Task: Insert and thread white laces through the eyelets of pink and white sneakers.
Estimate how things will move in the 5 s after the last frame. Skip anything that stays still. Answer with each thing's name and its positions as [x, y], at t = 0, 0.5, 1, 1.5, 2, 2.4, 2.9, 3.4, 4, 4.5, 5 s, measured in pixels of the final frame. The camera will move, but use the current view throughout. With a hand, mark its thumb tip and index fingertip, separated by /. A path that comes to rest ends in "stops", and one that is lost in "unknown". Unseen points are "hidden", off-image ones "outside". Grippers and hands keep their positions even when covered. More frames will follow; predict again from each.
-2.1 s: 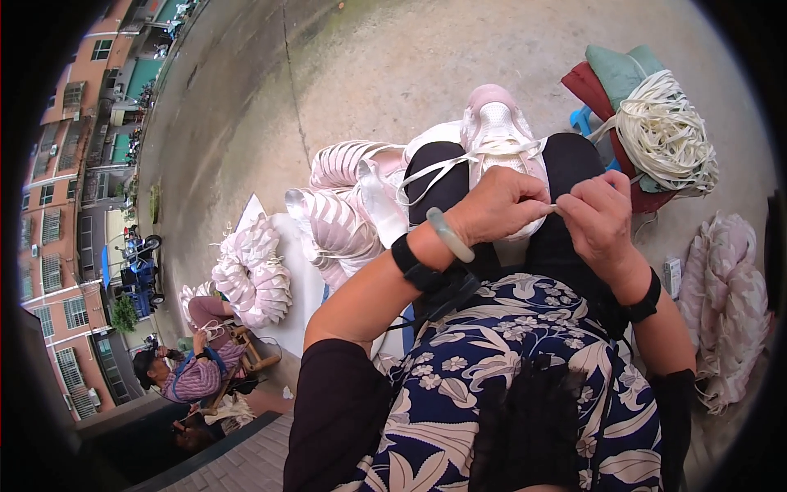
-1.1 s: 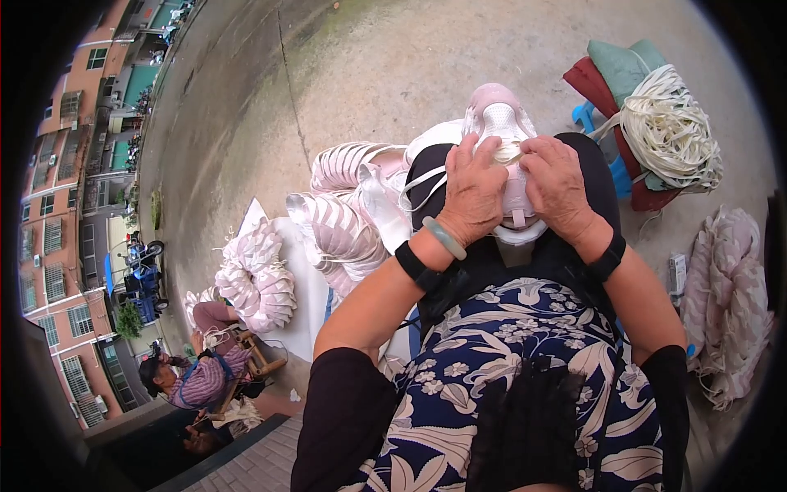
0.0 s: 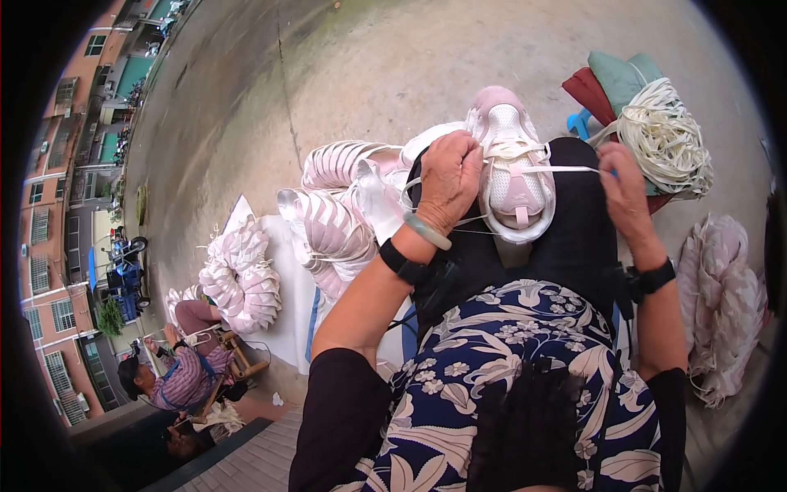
white shoelace: [513, 153] [521, 152] [509, 148] [502, 154] [507, 153] [512, 151] [512, 148] [511, 150] [527, 153] [535, 161] [503, 164]
left hand: [478, 152]/[475, 147] [500, 160]/[499, 150] [385, 125]/[388, 113] [420, 148]/[421, 143] [463, 165]/[463, 159] [491, 174]/[499, 160] [492, 177]/[489, 171] [496, 166]/[489, 158] [517, 166]/[513, 161] [527, 172]/[528, 165] [300, 255]/[296, 256]
right hand: [606, 169]/[607, 168] [566, 181]/[560, 157] [535, 173]/[535, 159] [646, 197]/[646, 197] [624, 201]/[629, 184] [539, 192]/[542, 166] [540, 185]/[539, 166] [539, 162]/[543, 166] [533, 185]/[534, 164] stops

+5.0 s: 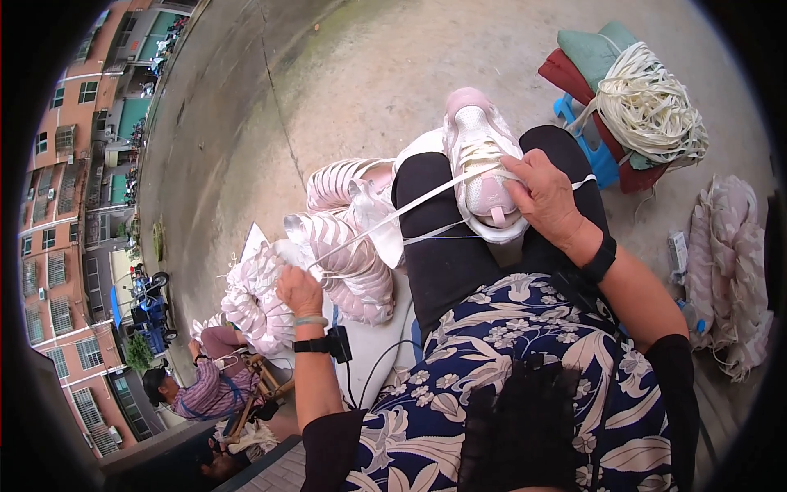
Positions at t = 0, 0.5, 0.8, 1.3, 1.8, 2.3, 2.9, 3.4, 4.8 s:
left hand: [307, 275]/[303, 276] [461, 185]/[455, 163] [478, 198]/[474, 174] [477, 198]/[479, 178] [479, 188]/[484, 171] [477, 186]/[481, 171] [478, 187]/[481, 171] [464, 171]/[463, 159] [432, 182]/[430, 167]
right hand: [512, 183]/[506, 160] [516, 160]/[517, 156] [512, 157]/[514, 155] [509, 156]/[510, 158] [504, 152]/[511, 151] [510, 144]/[510, 149] [513, 143]/[510, 125] [513, 149]/[513, 142] [518, 162]/[515, 153]

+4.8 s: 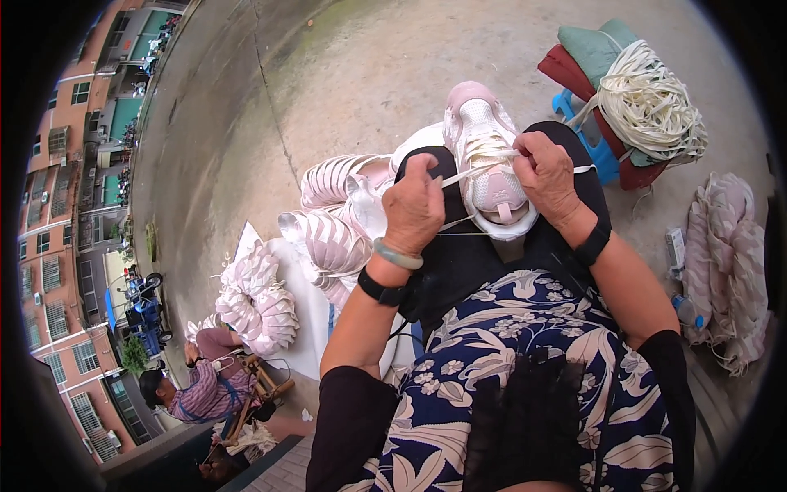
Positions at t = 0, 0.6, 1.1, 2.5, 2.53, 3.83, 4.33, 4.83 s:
left hand: [435, 178]/[433, 162] [444, 201]/[436, 187] [481, 177]/[471, 154] [460, 205]/[483, 184] [458, 205]/[479, 182] [467, 191]/[468, 185] [478, 185]/[478, 172] [479, 184]/[481, 172]
right hand: [522, 157]/[519, 148] [527, 168]/[530, 162] [526, 170]/[532, 170] [466, 154]/[468, 160] [464, 158]/[467, 167] unknown

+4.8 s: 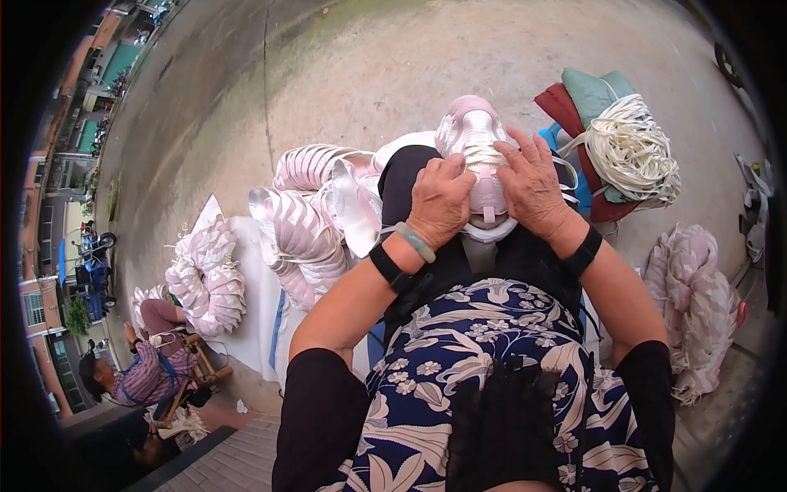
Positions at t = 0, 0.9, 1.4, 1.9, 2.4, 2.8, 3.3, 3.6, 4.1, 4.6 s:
left hand: [468, 187]/[472, 177] [464, 189]/[473, 176] [461, 187]/[471, 171] [465, 183]/[473, 170] [478, 175]/[473, 167] [469, 171]/[464, 166] [337, 184]/[332, 179] [446, 178]/[444, 165] [442, 180]/[440, 176] [413, 182]/[411, 179]
right hand: [506, 182]/[504, 175] [499, 179]/[499, 173] [490, 175]/[492, 168] [498, 176]/[495, 169] [495, 179]/[493, 173] [507, 181]/[504, 170] [523, 149]/[521, 142] [517, 148]/[513, 143] [502, 144]/[498, 143] [502, 159]/[510, 171]

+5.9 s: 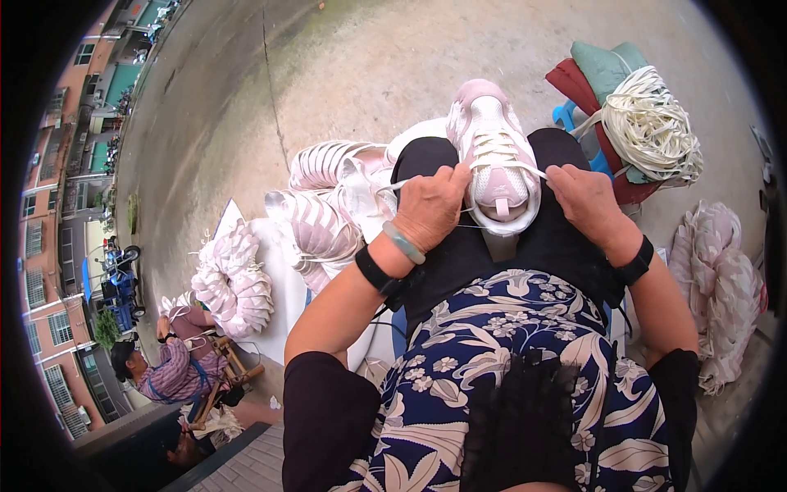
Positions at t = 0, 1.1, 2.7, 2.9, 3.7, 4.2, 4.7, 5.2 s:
left hand: [453, 187]/[462, 172] [355, 203]/[358, 211] [514, 184]/[512, 166] stops
right hand: [554, 189]/[551, 174] [637, 182]/[634, 189] [542, 151]/[547, 141] unknown

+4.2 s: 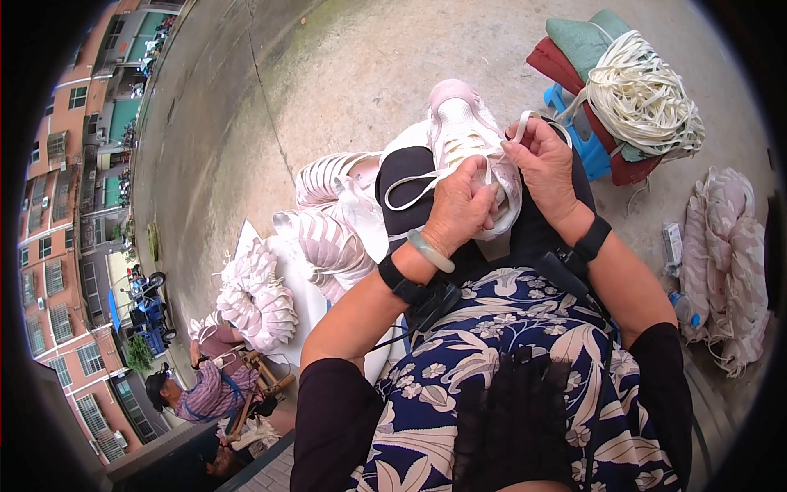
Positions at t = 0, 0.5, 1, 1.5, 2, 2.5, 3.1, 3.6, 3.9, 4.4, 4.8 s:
left hand: [493, 188]/[489, 164] [492, 188]/[489, 165] [493, 188]/[491, 165] [489, 191]/[489, 176] [307, 178]/[312, 178] [442, 170]/[443, 182] [446, 164]/[447, 178] [447, 159]/[448, 172] [451, 165]/[450, 173] [449, 159]/[444, 168] [443, 174]/[440, 189]
right hand: [506, 146]/[511, 134] [503, 146]/[509, 139] [506, 147]/[509, 136] [499, 157]/[503, 143] [494, 150]/[502, 148] [473, 189]/[469, 183] [469, 179]/[467, 175] [472, 177]/[470, 172] [471, 176]/[469, 170] [463, 167]/[464, 169] [525, 191]/[527, 194]

